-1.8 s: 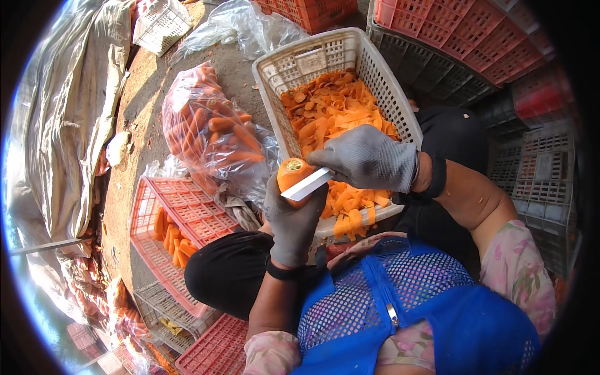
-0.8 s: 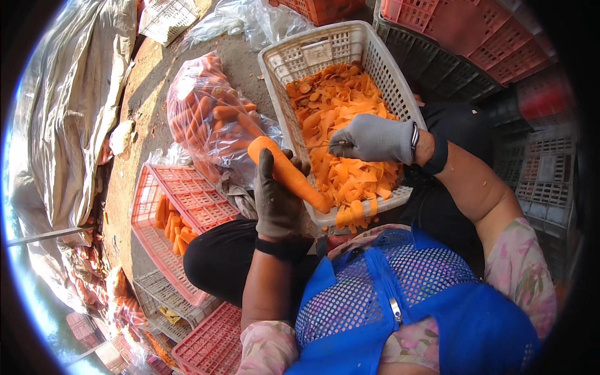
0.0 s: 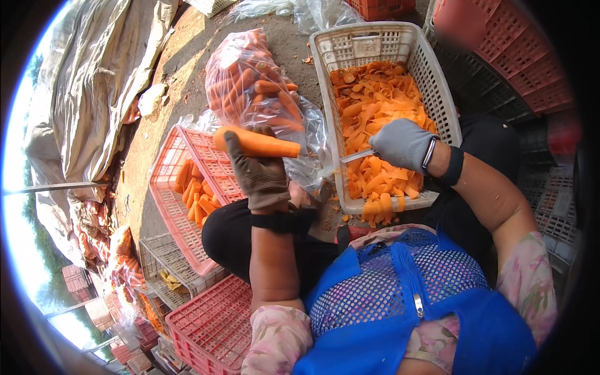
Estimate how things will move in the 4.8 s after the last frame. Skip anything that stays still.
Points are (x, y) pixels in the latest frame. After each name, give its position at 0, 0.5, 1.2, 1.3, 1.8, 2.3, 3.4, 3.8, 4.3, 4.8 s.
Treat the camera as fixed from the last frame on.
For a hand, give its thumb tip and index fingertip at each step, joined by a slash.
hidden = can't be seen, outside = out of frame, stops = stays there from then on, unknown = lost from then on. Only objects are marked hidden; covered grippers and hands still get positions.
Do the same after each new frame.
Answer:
metal peeler knife: (366, 154) (372, 161) (385, 174) (379, 155) (403, 83) (369, 136) (387, 159) (408, 46) (402, 43) (380, 114)
large cracked carrot: hidden hidden (284, 146) (280, 150) (287, 125) (355, 152) (345, 158) (352, 172) (365, 179) (357, 180)
left hand: (230, 134)/(250, 127) (263, 138)/(268, 143) (290, 137)/(292, 139) (292, 136)/(294, 136) (258, 108)/(284, 99) (344, 115)/(372, 127) (320, 123)/(350, 118) (331, 131)/(357, 128) (349, 139)/(374, 136) (338, 134)/(370, 137)
right hand: (386, 146)/(388, 142) (390, 156)/(395, 150) (400, 171)/(404, 163) (386, 157)/(393, 148) (387, 85)/(380, 89) (363, 172)/(364, 162) (373, 193)/(369, 186) (384, 54)/(387, 46) (381, 55)/(385, 56) (363, 145)/(361, 140)

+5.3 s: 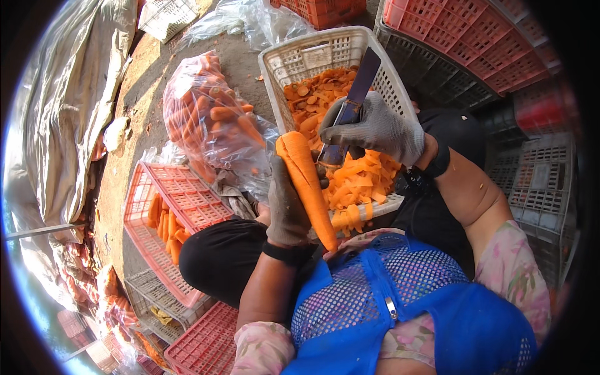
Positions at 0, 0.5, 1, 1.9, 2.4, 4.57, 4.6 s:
metal peeler knife: (351, 107) (342, 133) (341, 103) (341, 140) (346, 126) (329, 142) (328, 115)
large cracked carrot: (307, 187) (314, 188) (326, 198) (323, 213) (328, 217) (317, 198) (317, 200)
left hand: (278, 156)/(312, 149) (290, 152)/(317, 138) (316, 159)/(330, 147) (310, 159)/(338, 160) (322, 170)/(353, 176) (289, 151)/(321, 150) (294, 153)/(323, 150)
right hand: (328, 131)/(328, 124) (324, 163)/(325, 160) (327, 130)/(328, 116) (324, 182)/(313, 167) (329, 164)/(317, 150) (318, 164)/(315, 158) (314, 145)/(312, 139)

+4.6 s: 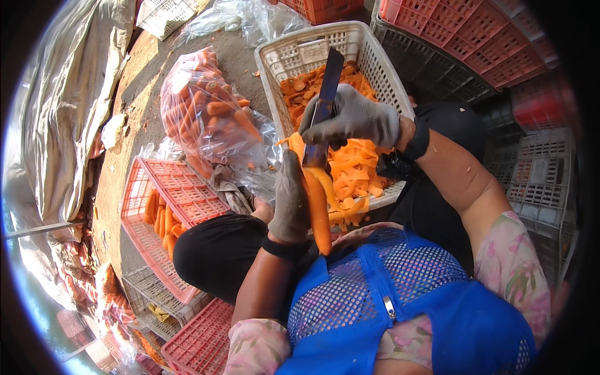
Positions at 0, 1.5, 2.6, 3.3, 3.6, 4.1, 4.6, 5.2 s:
metal peeler knife: (323, 107) (353, 74) (341, 50) (345, 96) (321, 141) (353, 85) (347, 94) (353, 66)
large cracked carrot: (313, 192) (301, 179) (321, 189) (301, 178) (302, 174) (313, 181) (314, 169) (300, 158)
left hand: (289, 144)/(319, 142) (273, 146)/(306, 143) (299, 152)/(332, 155) (274, 145)/(308, 143) (317, 164)/(310, 149) (327, 163)/(325, 160) (334, 169)/(319, 146) (321, 161)/(295, 138)
right hand: (310, 136)/(308, 132) (326, 95)/(329, 87) (320, 69)/(325, 66) (325, 118)/(329, 105) (328, 137)/(322, 124) (337, 89)/(327, 97) (326, 108)/(322, 98) (331, 71)/(337, 77)

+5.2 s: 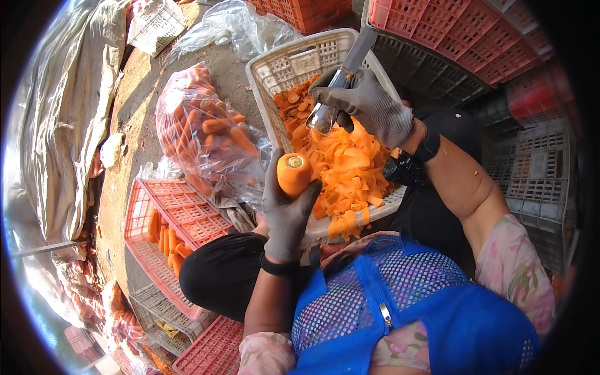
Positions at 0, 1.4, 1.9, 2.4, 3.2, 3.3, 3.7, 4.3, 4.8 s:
metal peeler knife: (341, 80) (309, 189) (314, 143) (316, 174) (312, 146) (314, 151) (303, 170) (323, 198) (326, 191)
large cracked carrot: (295, 177) (292, 185) (317, 212) (305, 197) (284, 195) (284, 199) (298, 207) (265, 190) (283, 181)
left hand: (317, 178)/(289, 157) (326, 186)/(298, 164) (334, 205)/(312, 183) (320, 191)/(296, 169) (294, 190)/(268, 155) (269, 190)/(276, 158) (263, 185)/(302, 161) (234, 164)/(253, 161) (252, 150)/(262, 148)
right hand: (319, 88)/(326, 93) (324, 175)/(299, 160) (324, 144)/(330, 139) (320, 166)/(311, 152) (324, 150)/(324, 142) (323, 154)/(322, 145) (317, 161)/(310, 149) (340, 190)/(340, 184) (345, 176)/(347, 173)

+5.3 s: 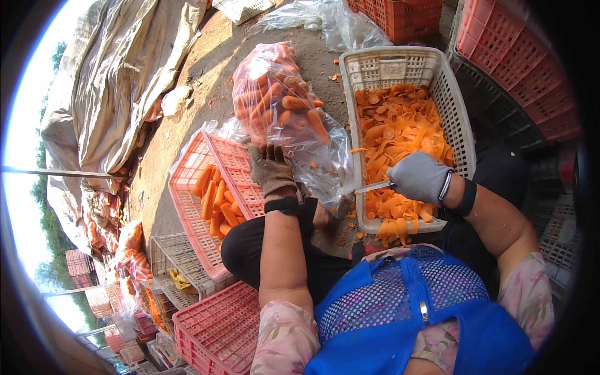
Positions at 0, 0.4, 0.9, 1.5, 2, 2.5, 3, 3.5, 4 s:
metal peeler knife: (382, 185) (402, 210) (410, 226) (390, 178) (431, 113) (399, 137) (423, 106) (427, 104) (438, 89)
small carrot: hidden hidden hidden hidden (310, 128) (362, 145) (369, 164) (371, 168) (375, 170)
left hand: (255, 145)/(262, 144) (321, 164)/(321, 164) (327, 131)/(323, 133) (312, 154)/(302, 148) (307, 117)/(314, 114) (352, 123)/(382, 123) (357, 131)/(382, 136) (361, 134)/(382, 133) (363, 139)/(393, 148)
right hand: (401, 179)/(406, 174) (420, 207)/(424, 196) (429, 221)/(431, 209) (400, 179)/(403, 170) (415, 109)/(413, 118) (376, 175)/(371, 159) (406, 119)/(412, 98) (404, 117)/(407, 110) (412, 99)/(414, 89)

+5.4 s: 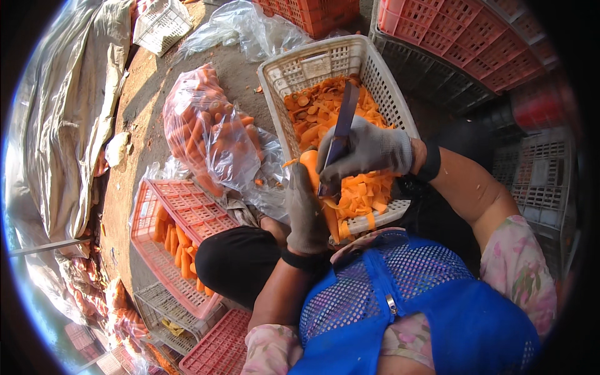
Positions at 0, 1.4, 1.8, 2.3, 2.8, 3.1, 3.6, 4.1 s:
metal peeler knife: (340, 138) (361, 58) (347, 102) (351, 96) (344, 103) (356, 107) (316, 151) (337, 139)
small carrot: (320, 190) (319, 193) (325, 191) (312, 163) (315, 171) (321, 174) (303, 167) (312, 178)
left hand: (295, 163)/(322, 155) (305, 161)/(330, 163) (330, 170)/(340, 156) (335, 166)/(315, 148) (333, 172)/(315, 151) (327, 174)/(314, 155) (317, 172)/(309, 156) (332, 184)/(311, 157)
right hand: (329, 175)/(324, 165) (338, 72)/(339, 64) (326, 131)/(321, 123) (328, 125)/(327, 111) (322, 127)/(323, 115) (333, 123)/(337, 114) (332, 149)/(330, 137) (355, 149)/(356, 145)

